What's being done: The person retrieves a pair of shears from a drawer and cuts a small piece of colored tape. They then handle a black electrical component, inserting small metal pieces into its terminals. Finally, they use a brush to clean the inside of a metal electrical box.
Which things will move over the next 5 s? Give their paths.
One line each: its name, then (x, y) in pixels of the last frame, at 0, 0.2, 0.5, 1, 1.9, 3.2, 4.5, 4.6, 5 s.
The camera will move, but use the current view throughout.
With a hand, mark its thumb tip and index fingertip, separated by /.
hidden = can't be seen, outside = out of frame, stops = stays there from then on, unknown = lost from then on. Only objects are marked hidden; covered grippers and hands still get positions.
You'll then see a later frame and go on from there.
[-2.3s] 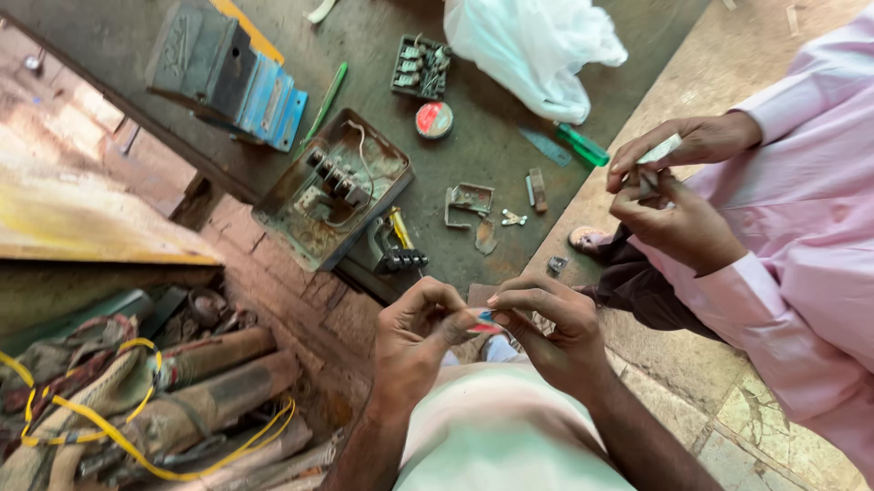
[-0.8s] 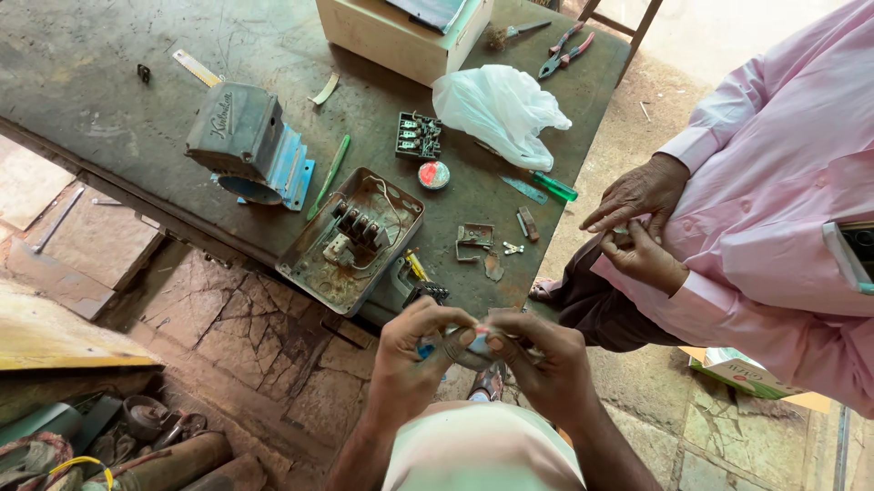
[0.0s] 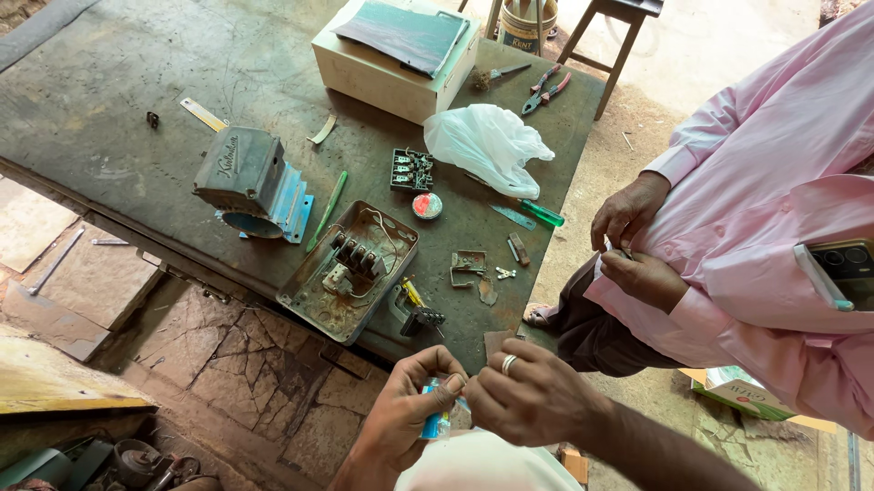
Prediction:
small red and blue plastic packet: (442, 406) (446, 411) (446, 411) (447, 391) (349, 443) outside outside (294, 489) (349, 447)
dark metal tool drawer: hidden hidden hidden hidden (365, 371) (314, 369) stops
tool with pale wooden handle: hidden hidden hidden hidden hidden (336, 392) (367, 379) (360, 381) (356, 387)
left hand: (460, 378)/(457, 380) (460, 380)/(460, 386) (460, 375)/(464, 380) (457, 376)/(459, 374) (343, 420)/(348, 419) outside/(248, 487) (258, 463)/(282, 460) (267, 452)/(293, 444) (334, 404)/(359, 392)
right hand: (468, 394)/(483, 387) (474, 400)/(489, 389) (469, 401)/(492, 388) (468, 398)/(475, 386) (428, 436)/(421, 409) (357, 416)/(352, 404) (397, 404)/(380, 395) (392, 407)/(371, 399) (397, 426)/(379, 418)

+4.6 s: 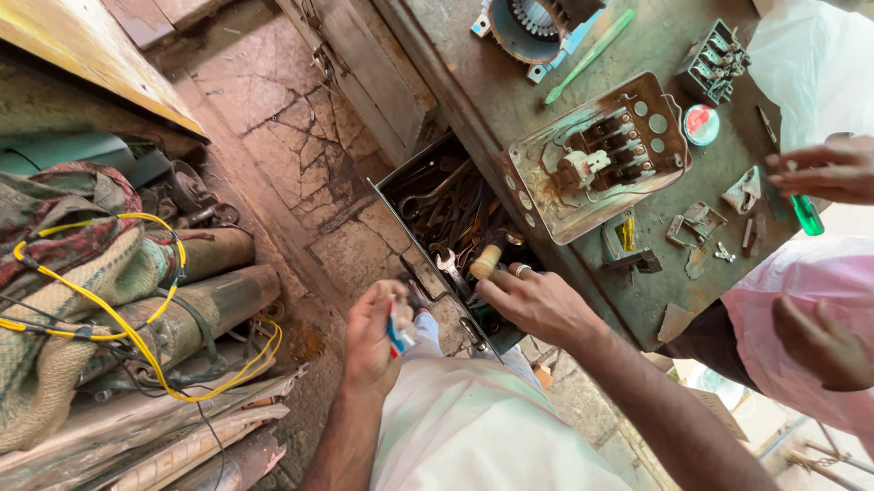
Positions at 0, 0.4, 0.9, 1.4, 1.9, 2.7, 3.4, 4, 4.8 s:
small red and blue plastic packet: (399, 331) (445, 312) (439, 307) (433, 296) (454, 298) (396, 274) (461, 406) (600, 381) (760, 468)
large metal shears: hidden hidden (471, 297) (465, 298) (476, 301) (476, 252) (530, 256) (638, 315) (795, 421)
tool with pale wooden handle: (486, 261) (480, 264) (480, 264) (451, 252) (466, 253) (464, 276) stops
left hand: (385, 285)/(406, 288) (452, 269)/(468, 264) (446, 262)/(473, 260) (446, 251)/(456, 241) (459, 266)/(446, 256) (403, 232)/(411, 224) (495, 380)/(515, 366) (632, 333)/(660, 321) (809, 442)/(801, 436)
right hand: (503, 301)/(490, 284) (494, 316)/(483, 301) (478, 345)/(476, 329) (463, 347)/(459, 332) (483, 341)/(483, 324) (499, 288)/(495, 280) (759, 371)/(709, 348) outside/(789, 479) (757, 487)/(732, 460)

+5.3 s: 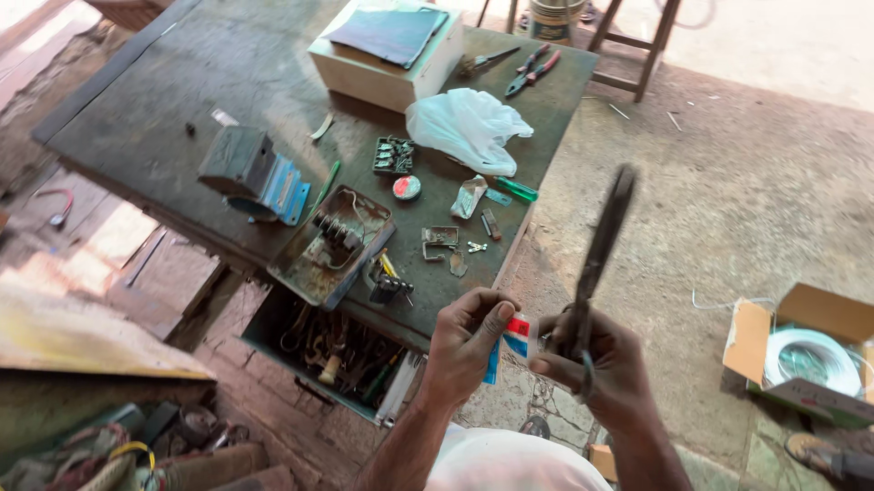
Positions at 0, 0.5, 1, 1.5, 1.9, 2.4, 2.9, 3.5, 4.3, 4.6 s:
small red and blue plastic packet: (516, 338) (457, 290) (438, 305) (435, 316) (436, 325) (444, 337) (443, 339) (435, 335) (438, 341) (436, 344)
large metal shears: (584, 297) (548, 318) (483, 373) (483, 380) (487, 396) (479, 402) (474, 411) (476, 402) stops
left hand: (510, 310)/(516, 308) (448, 295)/(457, 286) (430, 304)/(436, 302) (427, 316)/(432, 312) (424, 326)/(431, 319) (432, 338)/(436, 329) (432, 341)/(440, 325) (428, 335)/(433, 321) (430, 343)/(436, 330) (429, 341)/(435, 329)
right hand: (537, 361)/(556, 344) (546, 395)/(529, 367) (479, 439)/(507, 434) (482, 458)/(517, 456) (492, 459)/(504, 405) (482, 482)/(505, 471) (477, 473)/(483, 458) (480, 475)/(507, 467) (483, 476)/(496, 456) (477, 479)/(499, 462)

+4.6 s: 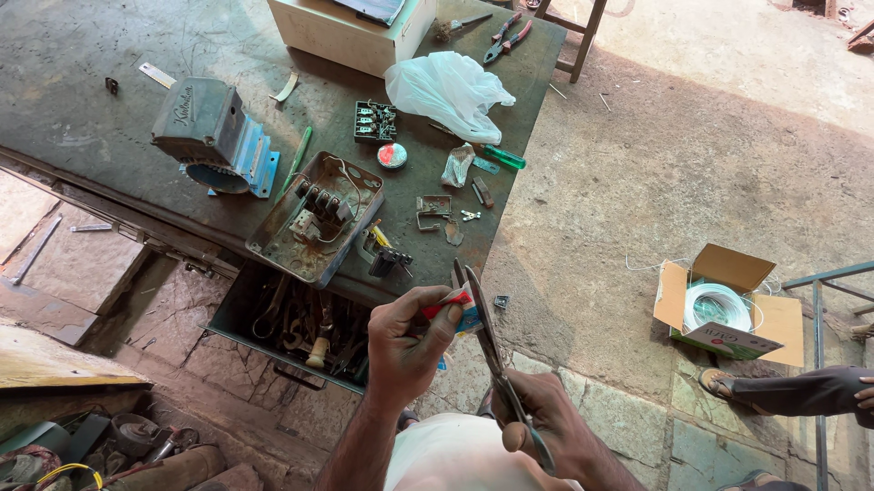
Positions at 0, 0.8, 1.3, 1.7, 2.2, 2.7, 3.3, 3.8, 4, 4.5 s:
small red and blue plastic packet: (460, 310) (462, 309) (460, 300) (461, 301) (457, 305) (459, 315) (451, 319) (462, 350) (475, 376) (391, 357)
large metal shears: (494, 366) (500, 362) (500, 353) (498, 352) (494, 355) (493, 361) (483, 362) (532, 321) (539, 308) (697, 271)
left hand: (455, 308)/(456, 295) (444, 303)/(462, 297) (444, 293)/(461, 282) (460, 309)/(464, 292) (455, 311)/(458, 298) (457, 320)/(463, 309) (448, 321)/(454, 312) (464, 348)/(469, 340) (481, 377)/(480, 370) (394, 352)/(401, 348)
right hand: (516, 433)/(515, 419) (527, 425)/(516, 415) (523, 407)/(517, 408) (512, 413)/(495, 392) (499, 415)/(512, 409) (507, 414)/(500, 401) (504, 415)/(482, 399) (503, 382)/(510, 366) (507, 379)/(516, 363) (651, 321)/(651, 323)

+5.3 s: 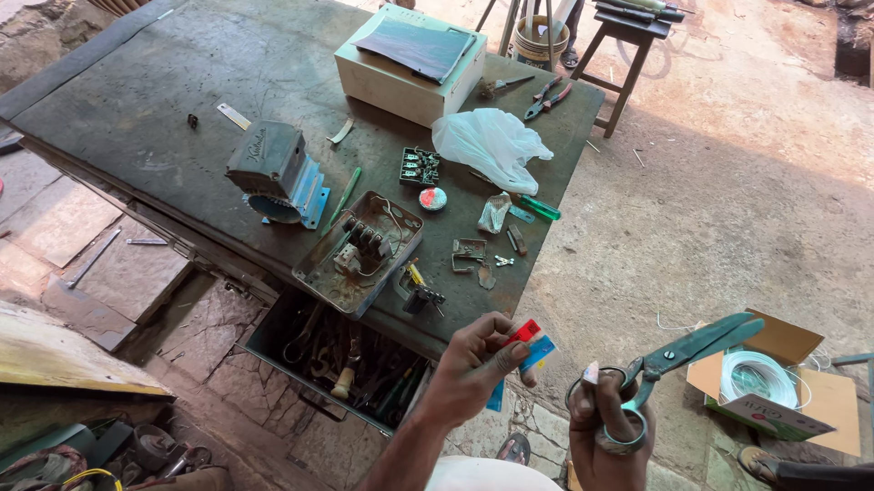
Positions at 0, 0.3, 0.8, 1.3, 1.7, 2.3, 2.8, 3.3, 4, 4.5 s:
small red and blue plastic packet: (531, 344) (532, 346) (551, 369) (540, 382) (540, 390) (526, 382) (528, 386) (525, 387) (518, 381) (519, 401)
large metal shears: (662, 359) (658, 357) (643, 360) (617, 368) (620, 380) (661, 417) (624, 411) (603, 401) (675, 409) (603, 391)
left hand: (527, 351)/(531, 342) (519, 348)/(529, 338) (534, 369)/(541, 358) (530, 370)/(541, 364) (526, 373)/(526, 367) (515, 368)/(515, 365) (518, 372)/(513, 367) (517, 371)/(510, 365) (506, 372)/(502, 334) (517, 385)/(510, 382)
right hand: (611, 386)/(607, 386) (583, 390)/(594, 381) (559, 396)/(578, 384) (541, 402)/(560, 396) (536, 408)/(561, 403) (563, 412)/(593, 405) (551, 403)/(574, 400) (539, 412)/(561, 404) (596, 401)/(615, 409) (548, 402)/(569, 403)

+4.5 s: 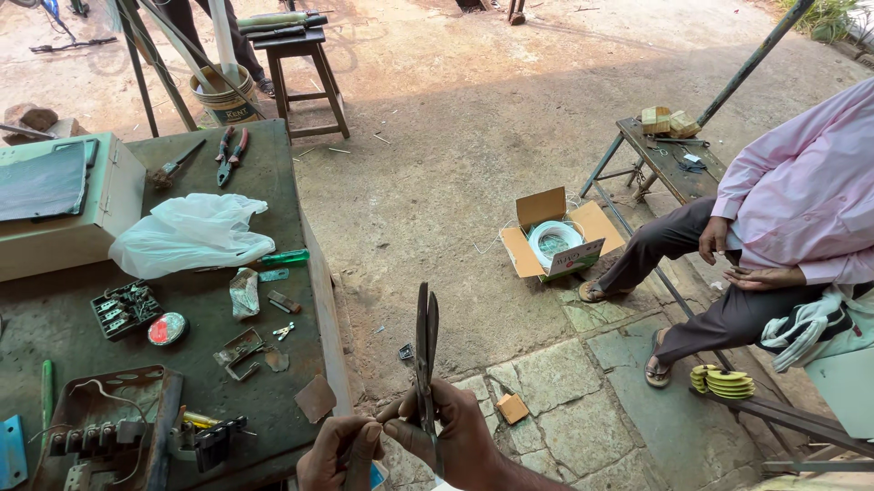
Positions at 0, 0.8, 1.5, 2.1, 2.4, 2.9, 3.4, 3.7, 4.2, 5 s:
small red and blue plastic packet: (377, 443) (360, 442) (383, 432) (383, 432) (375, 422) (363, 428) (268, 388) (274, 397) (273, 403) (286, 416)
large metal shears: (425, 379) (408, 366) (432, 355) (441, 346) (449, 342) (441, 341) (369, 445) (368, 444) (362, 451) (364, 459)
left hand: (372, 426)/(369, 426) (279, 428)/(287, 422) (356, 424)/(372, 427) (361, 430)/(362, 413) (369, 429)/(372, 409) (360, 413)/(369, 405) (253, 382)/(267, 374) (258, 389)/(270, 388) (260, 395)/(270, 396) (274, 411)/(279, 417)
right hand: (390, 429)/(409, 412) (390, 442)/(409, 421) (418, 434)/(430, 412) (405, 425)/(427, 408) (400, 423)/(420, 409) (390, 422)/(414, 406) outside/(412, 487) outside/(428, 479) outside outside/(413, 490)

